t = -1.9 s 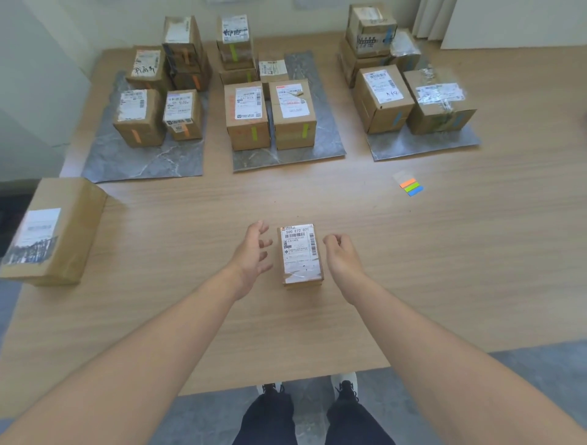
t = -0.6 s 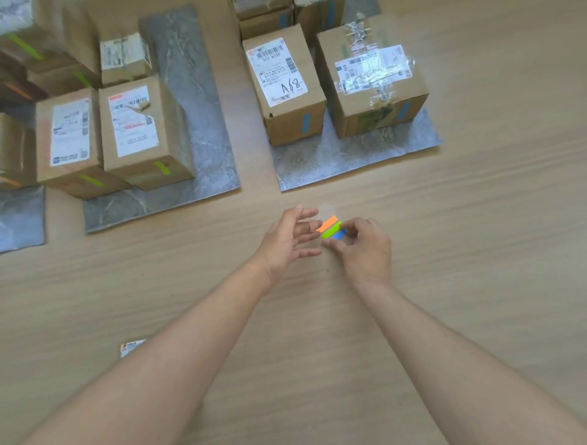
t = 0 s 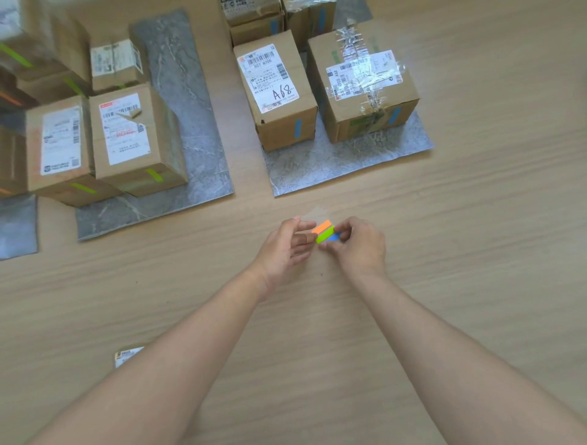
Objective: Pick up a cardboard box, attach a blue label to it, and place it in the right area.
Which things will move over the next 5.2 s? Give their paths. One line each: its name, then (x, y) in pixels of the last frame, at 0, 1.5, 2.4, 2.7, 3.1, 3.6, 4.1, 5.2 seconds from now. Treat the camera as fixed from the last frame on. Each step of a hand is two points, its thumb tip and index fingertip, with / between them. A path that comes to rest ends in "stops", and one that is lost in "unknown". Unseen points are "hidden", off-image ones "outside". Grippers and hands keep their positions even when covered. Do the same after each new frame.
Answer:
small cardboard box with white shipping label: (127, 357) (127, 357) (127, 357) (127, 357) (127, 357) (127, 357) (82, 416) hidden
blue sticky label: (332, 239) (263, 220) (221, 340) (229, 328) (237, 329) (278, 78) stops
left hand: (296, 220)/(317, 227) (241, 287)/(250, 290) outside outside outside outside/(102, 430) outside unknown
right hand: (320, 243)/(335, 232) (249, 297)/(248, 283) outside/(135, 436) outside/(141, 431) (160, 435)/(145, 429) outside/(133, 426) outside unknown

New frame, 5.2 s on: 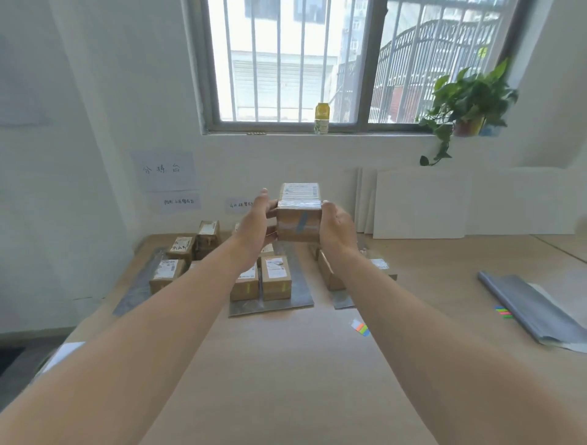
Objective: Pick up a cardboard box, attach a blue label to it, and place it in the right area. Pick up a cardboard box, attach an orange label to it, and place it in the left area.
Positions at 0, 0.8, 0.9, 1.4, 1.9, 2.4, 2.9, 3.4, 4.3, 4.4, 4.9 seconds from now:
small cardboard box with white shipping label: (299, 212) (348, 234) (346, 237) (337, 251) stops
long cardboard box with scribbled label: (62, 356) (62, 356) (62, 356) (62, 356) (62, 356) (62, 356) (62, 356) (62, 356) (103, 372) (104, 372) (123, 351)
left hand: (265, 190)/(291, 202) (341, 225)/(350, 228) (340, 229)/(349, 232) (331, 247)/(338, 249) (332, 233)/(326, 238) (311, 219)/(305, 225) (227, 234)/(231, 236) (142, 277)/(162, 280) (17, 344)/(29, 343) (20, 351)/(28, 352) (38, 338)/(58, 342)
right hand: (326, 204)/(313, 217) (372, 232)/(360, 231) (369, 234)/(358, 235) (352, 247)/(346, 247) (364, 233)/(361, 233) (347, 219)/(337, 219) (287, 228)/(277, 230) (221, 262)/(211, 271) (72, 346)/(61, 354) (70, 352)/(58, 359) (85, 347)/(77, 353)

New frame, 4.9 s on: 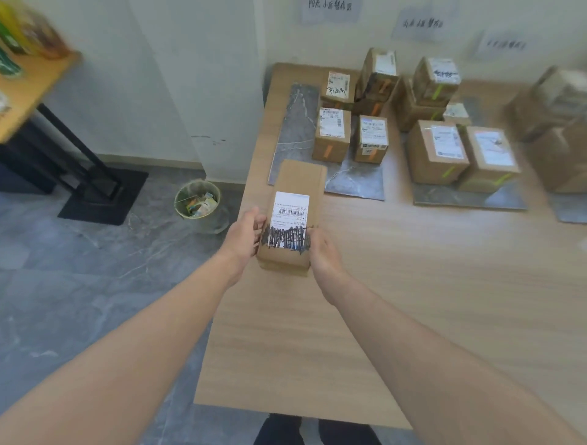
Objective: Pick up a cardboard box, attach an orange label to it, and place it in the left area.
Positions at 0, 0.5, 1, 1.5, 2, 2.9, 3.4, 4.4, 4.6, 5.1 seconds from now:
long cardboard box with scribbled label: (292, 217) (393, 224) (481, 265) (488, 280) (492, 273) stops
orange sticky label: hidden hidden hidden hidden hidden (585, 256) (582, 259) outside outside (537, 346)
left hand: (257, 211)/(274, 217) (431, 240)/(451, 254) (543, 292)/(550, 295) (530, 301)/(535, 301) (585, 241)/(580, 246) outside outside outside outside (566, 357)/(568, 364)
right hand: (312, 232)/(299, 235) (484, 256)/(462, 254) outside/(568, 300) (570, 310)/(551, 309) outside outside outside outside outside outside

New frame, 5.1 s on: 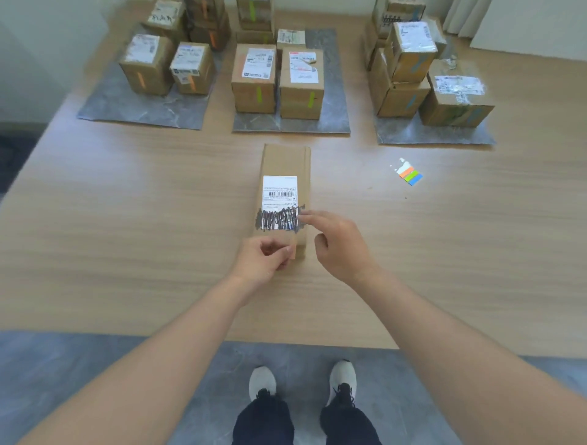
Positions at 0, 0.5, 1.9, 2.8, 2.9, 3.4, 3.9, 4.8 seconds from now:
long cardboard box with scribbled label: (283, 197) (283, 197) (275, 119) outside outside (81, 30) (58, 20) (112, 65)
orange sticky label: (293, 251) (294, 252) (200, 77) stops
left hand: (290, 252)/(290, 258) (289, 259)/(293, 262) (186, 118)/(233, 126) outside outside outside outside (47, 44)/(60, 45)
right hand: (327, 237)/(303, 217) (295, 255)/(296, 242) (311, 120)/(285, 138) outside outside outside/(13, 2) outside (84, 47)/(98, 55)

